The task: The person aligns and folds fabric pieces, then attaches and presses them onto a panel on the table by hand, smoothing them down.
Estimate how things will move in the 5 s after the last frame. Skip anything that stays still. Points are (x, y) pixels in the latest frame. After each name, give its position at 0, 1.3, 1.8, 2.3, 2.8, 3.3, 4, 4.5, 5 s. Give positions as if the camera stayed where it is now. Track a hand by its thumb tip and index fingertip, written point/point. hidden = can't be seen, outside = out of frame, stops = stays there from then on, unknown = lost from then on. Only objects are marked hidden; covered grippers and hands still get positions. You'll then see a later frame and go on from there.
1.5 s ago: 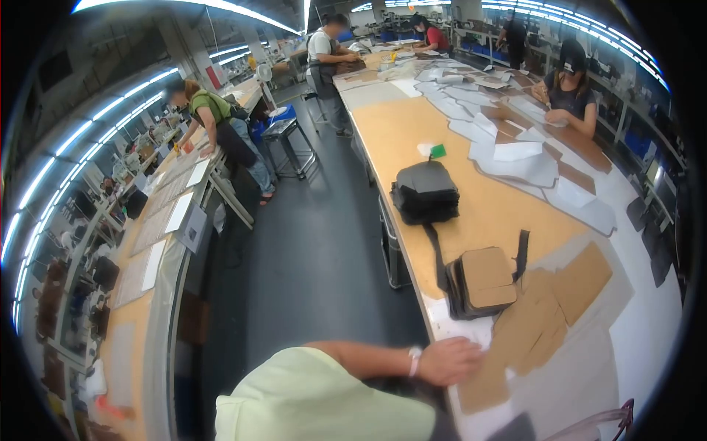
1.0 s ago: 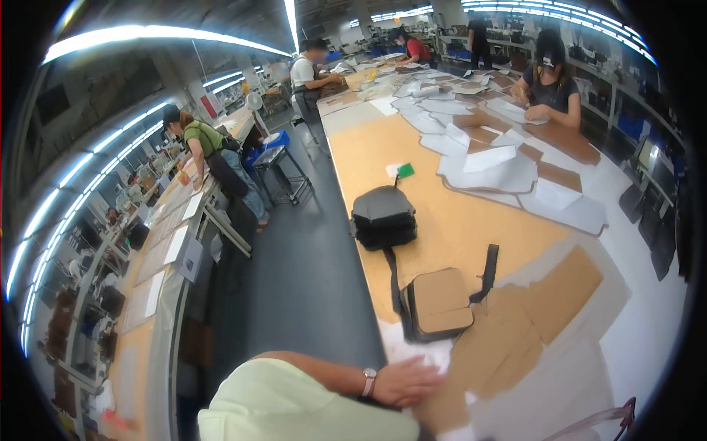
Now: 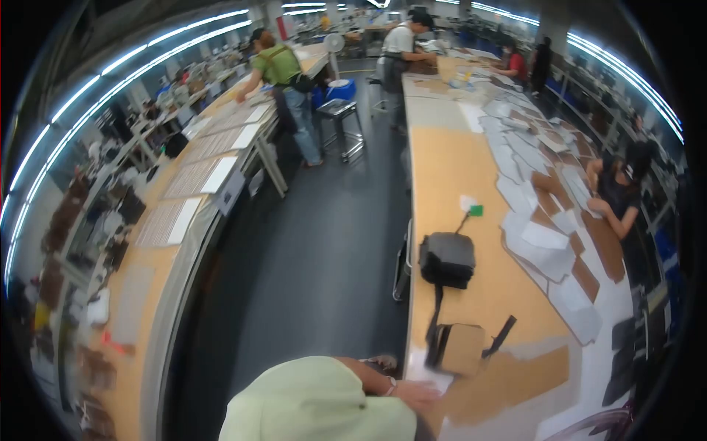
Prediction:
left hand: (415, 412)/(433, 407) (302, 393)/(300, 390) (309, 392)/(307, 391) (340, 360)/(337, 360) (362, 394)/(362, 391) (395, 418)/(396, 415) (430, 430)/(417, 429) outside outside
right hand: (437, 397)/(461, 392) (407, 401)/(426, 394) (407, 397)/(425, 391) (414, 414)/(429, 410) outside outside outside outside outside

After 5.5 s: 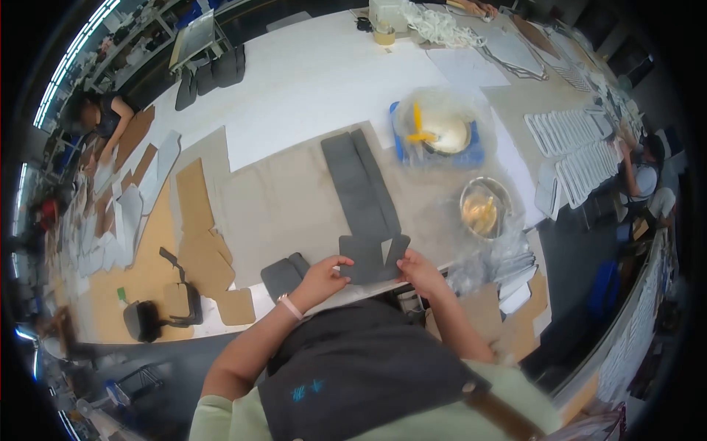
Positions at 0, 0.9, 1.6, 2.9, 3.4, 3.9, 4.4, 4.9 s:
gray fabric piece: (371, 257) (377, 230) (376, 231) (373, 231) (373, 231) hidden hidden hidden
gray fabric piece: (285, 276) (285, 276) (285, 276) (285, 276) (293, 281) (354, 234) (378, 234) (376, 235)
left hand: (347, 280)/(349, 267) (356, 242)/(355, 234) (355, 243)/(352, 235) (318, 259)/(310, 242) (292, 309)/(290, 301) (329, 257)/(334, 254) (364, 253)/(365, 248) (362, 256)/(362, 249)
right hand: (396, 259)/(388, 255) (400, 228)/(404, 221) (400, 229)/(403, 222) (382, 238)/(385, 233) (319, 285)/(324, 282) (380, 243)/(384, 235) (402, 236)/(407, 230) (399, 235)/(404, 230)

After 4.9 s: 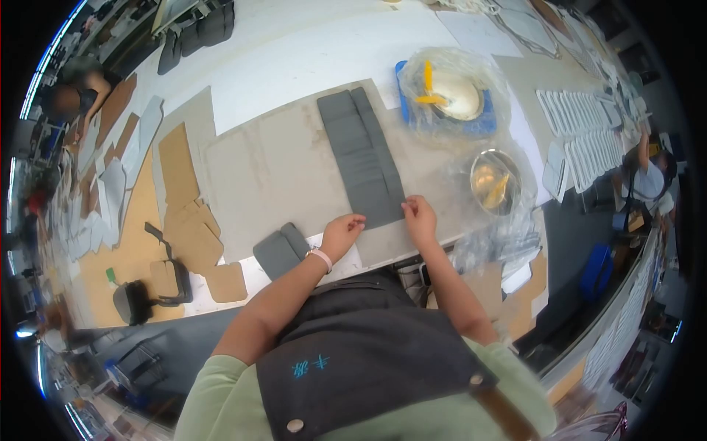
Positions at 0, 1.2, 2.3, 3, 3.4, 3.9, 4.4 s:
gray fabric piece: (281, 249) (289, 251) (384, 206) (381, 211) stops
left hand: (362, 227)/(362, 219) (294, 278)/(291, 274) (366, 223)/(369, 217) (365, 228)/(364, 220) (364, 229)/(364, 221) (364, 230)/(364, 222) (353, 222)/(346, 207)
right hand: (403, 205)/(408, 200) (322, 261)/(327, 264) (404, 214)/(406, 203) (404, 212)/(409, 204) (405, 213)/(409, 205) (404, 214)/(409, 205) (387, 207)/(391, 194)

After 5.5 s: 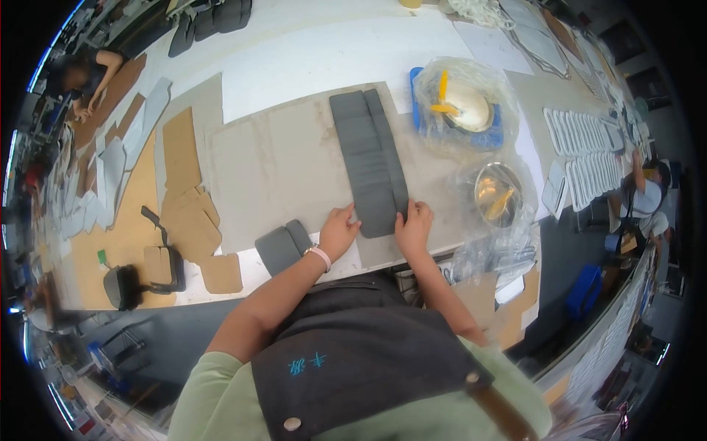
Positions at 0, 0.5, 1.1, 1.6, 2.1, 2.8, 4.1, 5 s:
gray fabric piece: (283, 247) (283, 247) (289, 244) (289, 247) (359, 223) (390, 219) stops
left hand: (358, 224)/(353, 204) (353, 228)/(350, 207) (306, 268)/(295, 243) (285, 275)/(287, 269) (336, 241)/(338, 228) (371, 229)/(374, 221) (366, 228)/(366, 220) (296, 276)/(288, 251)
right hand: (400, 216)/(412, 200) (399, 217)/(414, 199) (384, 225)/(389, 205) (327, 261)/(330, 262) (370, 230)/(372, 215) (414, 219)/(416, 218) (412, 218)/(417, 216) unknown

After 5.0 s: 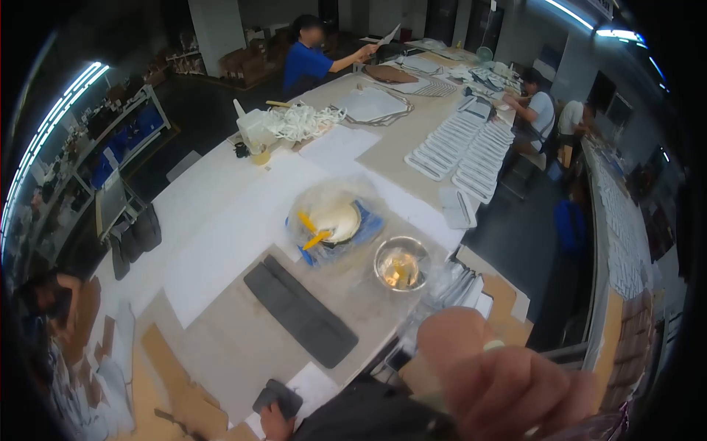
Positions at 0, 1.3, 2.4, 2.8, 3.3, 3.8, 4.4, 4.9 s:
gray fabric piece: (278, 399) (275, 404) (285, 391) (306, 373) (316, 367) (328, 359) (333, 342) (334, 344)
left hand: (294, 417)/(277, 402) (282, 414)/(278, 413) (277, 412)/(283, 407) (290, 400)/(290, 388) (301, 381)/(302, 373) (317, 376)/(322, 369) (327, 361)/(329, 356) (329, 363)/(329, 358)

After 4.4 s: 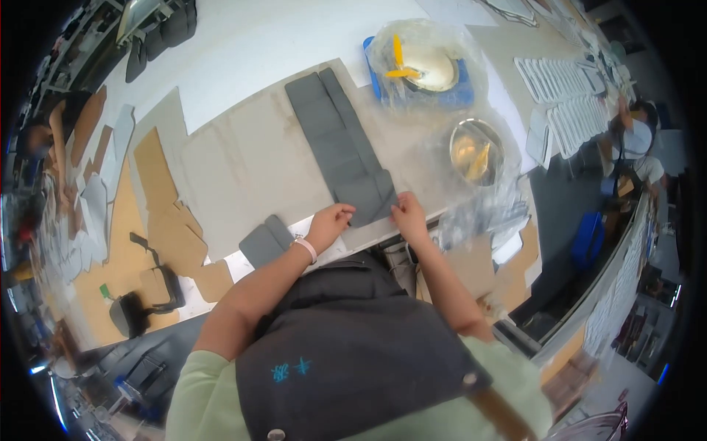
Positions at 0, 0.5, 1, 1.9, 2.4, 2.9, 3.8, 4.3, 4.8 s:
gray fabric piece: (369, 198) (369, 202) (340, 210) (238, 312) (239, 313) (266, 311) (241, 327) (248, 322) (251, 311)
left hand: (349, 216)/(352, 212) (350, 221)/(353, 215) (304, 261)/(327, 261) (238, 345)/(178, 280) (225, 337)/(179, 278) (261, 338)/(235, 314) (209, 311)/(209, 279) (222, 329)/(219, 295) (238, 324)/(235, 314)
right hand: (392, 207)/(396, 200) (396, 207)/(397, 200) (411, 225)/(404, 209) (275, 332)/(269, 315) (300, 322)/(279, 313) (278, 307)/(265, 314) (265, 324)/(259, 311) (289, 309)/(285, 272) (290, 312)/(285, 279)

